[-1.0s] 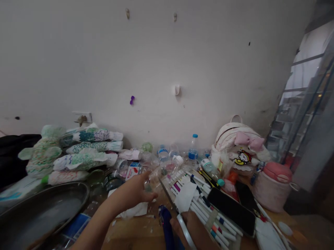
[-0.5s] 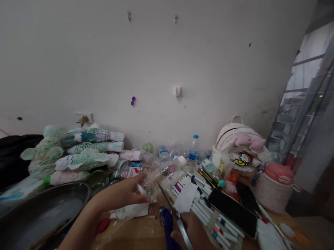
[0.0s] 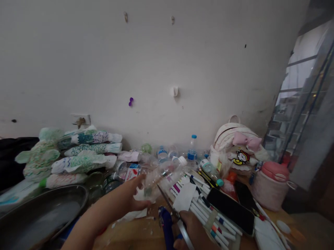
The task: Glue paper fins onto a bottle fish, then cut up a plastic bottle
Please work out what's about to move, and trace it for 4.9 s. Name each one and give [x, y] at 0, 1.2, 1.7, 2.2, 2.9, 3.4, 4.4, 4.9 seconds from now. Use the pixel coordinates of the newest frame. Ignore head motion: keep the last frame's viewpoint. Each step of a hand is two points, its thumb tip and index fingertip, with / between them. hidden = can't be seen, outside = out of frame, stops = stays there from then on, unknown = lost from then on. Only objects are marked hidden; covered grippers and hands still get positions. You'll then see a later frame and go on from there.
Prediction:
clear plastic bottle with white cap: [157, 179] [160, 181] [162, 181] [153, 170] [146, 161] [152, 164] [158, 171] [152, 168]
metal scissors: [175, 213] [176, 214] [176, 206] [173, 209] [170, 214] [175, 207] stops
left hand: [148, 202]/[148, 180] [150, 195]/[150, 175] [158, 195]/[154, 174] [149, 180]/[143, 167] [142, 166]/[134, 164] [147, 170]/[141, 167] [156, 178]/[149, 171] [152, 175]/[145, 172]
right hand: [171, 249]/[174, 226] [169, 238]/[173, 226] [176, 235]/[174, 219] unknown

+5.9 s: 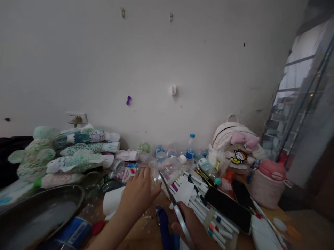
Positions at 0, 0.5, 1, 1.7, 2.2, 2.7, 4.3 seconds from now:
clear plastic bottle with white cap: [158, 174] [159, 172] [159, 173] [152, 180] [153, 176] stops
left hand: [157, 181]/[151, 174] [158, 181]/[152, 166] [158, 182]/[153, 166] [147, 182]/[152, 172] [148, 187]/[150, 167] stops
right hand: [166, 228]/[171, 212] [171, 212]/[172, 214] unknown

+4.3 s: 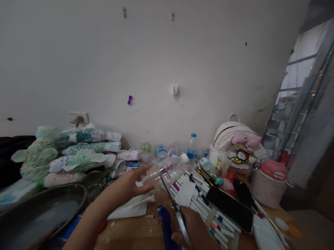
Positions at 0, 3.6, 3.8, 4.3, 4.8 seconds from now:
clear plastic bottle with white cap: [156, 174] [154, 180] [156, 181] [159, 178] [159, 177]
left hand: [152, 185]/[154, 167] [152, 183]/[152, 174] [157, 187]/[155, 175] [160, 185]/[157, 171] [161, 184]/[157, 170]
right hand: [171, 239]/[174, 215] [173, 243]/[175, 221] [171, 243]/[173, 216] [174, 223]/[172, 206] [173, 215]/[170, 208]

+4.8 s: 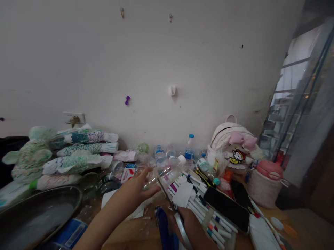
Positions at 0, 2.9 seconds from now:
left hand: [158, 185]/[154, 171] [159, 187]/[158, 161]
right hand: [170, 216]/[168, 209] [169, 214]/[173, 221]

